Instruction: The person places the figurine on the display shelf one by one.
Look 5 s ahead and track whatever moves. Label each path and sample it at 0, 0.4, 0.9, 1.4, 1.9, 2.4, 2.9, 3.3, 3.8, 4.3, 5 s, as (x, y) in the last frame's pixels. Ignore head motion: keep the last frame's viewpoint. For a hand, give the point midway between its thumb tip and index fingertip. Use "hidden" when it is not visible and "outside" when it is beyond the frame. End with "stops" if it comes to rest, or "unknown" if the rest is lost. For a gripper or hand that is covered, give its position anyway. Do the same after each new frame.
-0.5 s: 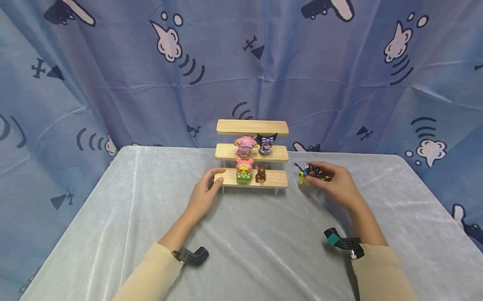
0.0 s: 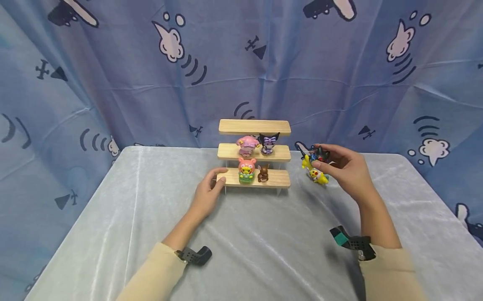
yellow Pikachu figurine with black and blue hood: (313, 158) (294, 137) (268, 116) (251, 112) (246, 118) stops
right hand: (321, 155) (301, 136) (273, 113) (254, 108) (250, 115) (275, 114) (312, 142) (323, 154) (323, 163) (321, 168) (327, 166)

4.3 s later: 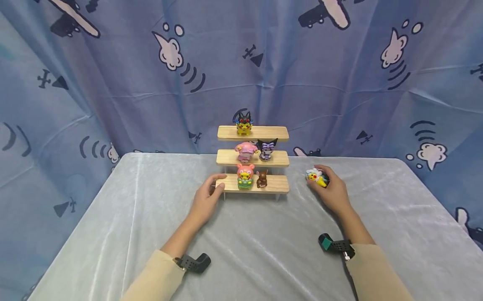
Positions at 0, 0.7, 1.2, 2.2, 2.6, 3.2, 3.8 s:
yellow Pikachu figurine with white hood: (316, 177) (321, 176) (323, 177) (322, 164) (310, 145) (278, 118) (267, 123)
right hand: (319, 173) (326, 171) (328, 173) (326, 158) (315, 143) (284, 116) (274, 119)

